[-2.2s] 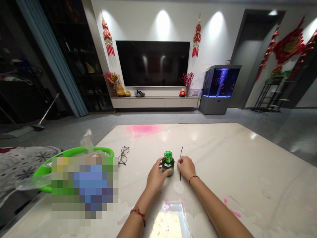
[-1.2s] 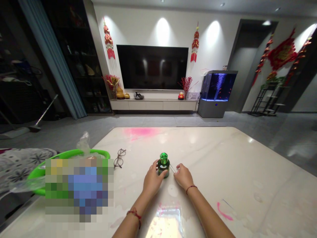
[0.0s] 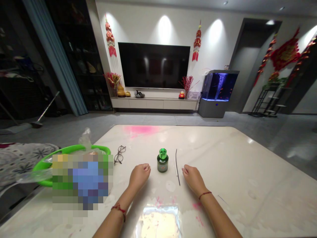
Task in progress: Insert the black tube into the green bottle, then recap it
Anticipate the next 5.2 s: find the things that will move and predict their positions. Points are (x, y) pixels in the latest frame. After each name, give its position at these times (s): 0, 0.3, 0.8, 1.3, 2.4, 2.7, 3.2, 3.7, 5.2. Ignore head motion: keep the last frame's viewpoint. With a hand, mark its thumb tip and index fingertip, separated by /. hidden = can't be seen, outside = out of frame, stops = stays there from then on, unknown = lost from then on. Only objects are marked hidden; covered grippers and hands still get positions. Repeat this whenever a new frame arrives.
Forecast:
green glass bottle: (162, 164) (162, 164) (162, 164) (162, 164) (162, 166) (162, 169) (162, 172) (162, 174) (162, 175)
shiny green bottle cap: (162, 153) (162, 153) (162, 153) (162, 153) (162, 156) (162, 159) (162, 161) (163, 162) (163, 163)
left hand: (148, 169)/(143, 173) (159, 175)/(150, 178) (155, 175)/(150, 179) (145, 158)/(148, 178) (160, 168)/(159, 159) (159, 170)/(159, 162) (159, 172)/(159, 165) (158, 173)/(159, 168) (163, 179)/(163, 167)
right hand: (186, 171)/(189, 175) (173, 173)/(185, 177) (174, 170)/(183, 179) (183, 160)/(182, 177) (164, 168)/(166, 157) (164, 170)/(166, 159) (164, 173)/(166, 164) (166, 174)/(166, 168) (159, 167)/(160, 157)

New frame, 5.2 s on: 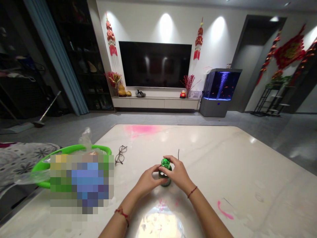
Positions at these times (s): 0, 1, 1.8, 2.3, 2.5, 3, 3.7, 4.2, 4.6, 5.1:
left hand: (166, 180)/(166, 168) (169, 181)/(167, 173) (166, 181)/(163, 168) (167, 181)/(164, 168) (167, 181)/(163, 168) (167, 181)/(164, 168) (171, 177)/(161, 166) stops
right hand: (162, 168)/(163, 157) (161, 168)/(161, 161) (164, 169)/(167, 158) (167, 170)/(166, 160) (167, 170)/(166, 159) (164, 171)/(165, 159) (163, 170)/(165, 161) (163, 171)/(165, 162) (163, 172)/(163, 160) (169, 168)/(169, 157)

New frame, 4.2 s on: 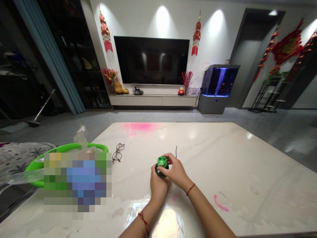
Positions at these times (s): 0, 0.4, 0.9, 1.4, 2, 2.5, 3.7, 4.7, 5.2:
green glass bottle: (161, 171) (161, 171) (160, 170) (159, 167) (157, 165) (156, 164) (160, 168) stops
shiny green bottle cap: (162, 162) (162, 162) (160, 160) (161, 158) (159, 155) (157, 155) (166, 160) (164, 159) (164, 159)
left hand: (169, 173)/(161, 164) (168, 175)/(161, 164) (167, 174)/(162, 164) (166, 172)/(161, 161) (163, 170)/(158, 160) (161, 170)/(157, 161) (162, 177)/(161, 165) (160, 176)/(159, 164) unknown
right hand: (160, 168)/(161, 159) (160, 169)/(160, 157) (165, 165)/(166, 154) (161, 165)/(165, 152) (158, 160)/(162, 149) (165, 155)/(166, 151) (162, 158)/(165, 157) (162, 161)/(166, 150) (164, 163)/(165, 151)

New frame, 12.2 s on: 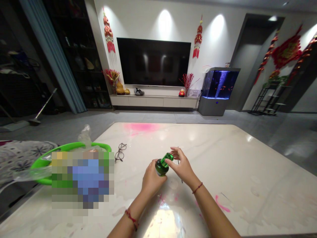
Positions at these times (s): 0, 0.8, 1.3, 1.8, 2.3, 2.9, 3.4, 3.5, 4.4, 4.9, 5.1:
shiny green bottle cap: (167, 159) (167, 160) (168, 160) (169, 160) (169, 160) (169, 160) (170, 161) (170, 161) (175, 158) (177, 159) (179, 159)
right hand: (167, 161)/(171, 149) (167, 163)/(169, 150) (168, 161)/(170, 152) (168, 163)/(169, 151) (168, 164)/(168, 152) (168, 166)/(168, 151) (167, 164)/(168, 154) (168, 165)/(167, 154) (171, 161)/(171, 151) (173, 162)/(174, 153) (175, 161)/(176, 152)

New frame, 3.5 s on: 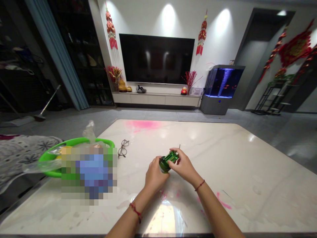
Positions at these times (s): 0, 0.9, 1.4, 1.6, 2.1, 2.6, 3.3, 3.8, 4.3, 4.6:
green glass bottle: (164, 165) (165, 165) (165, 164) (165, 163) (162, 159) (162, 158) stops
shiny green bottle cap: (172, 157) (177, 155) (180, 156) (181, 156) (181, 155) (180, 155) (182, 158) (180, 162) (177, 163) (176, 161)
left hand: (165, 173)/(165, 160) (166, 174)/(165, 161) (166, 173)/(165, 160) (168, 171)/(164, 158) (168, 164)/(161, 155) (169, 161)/(161, 153) (166, 162)/(153, 147) (177, 170)/(173, 156) (176, 169)/(174, 158) (175, 167)/(173, 157)
right hand: (170, 162)/(169, 151) (173, 158)/(174, 148) (176, 158)/(176, 150) (177, 158)/(178, 149) (177, 157)/(178, 149) (177, 157)/(177, 148) (177, 159)/(181, 148) (179, 159)/(178, 154) (178, 160)/(176, 156) (182, 156)/(179, 154)

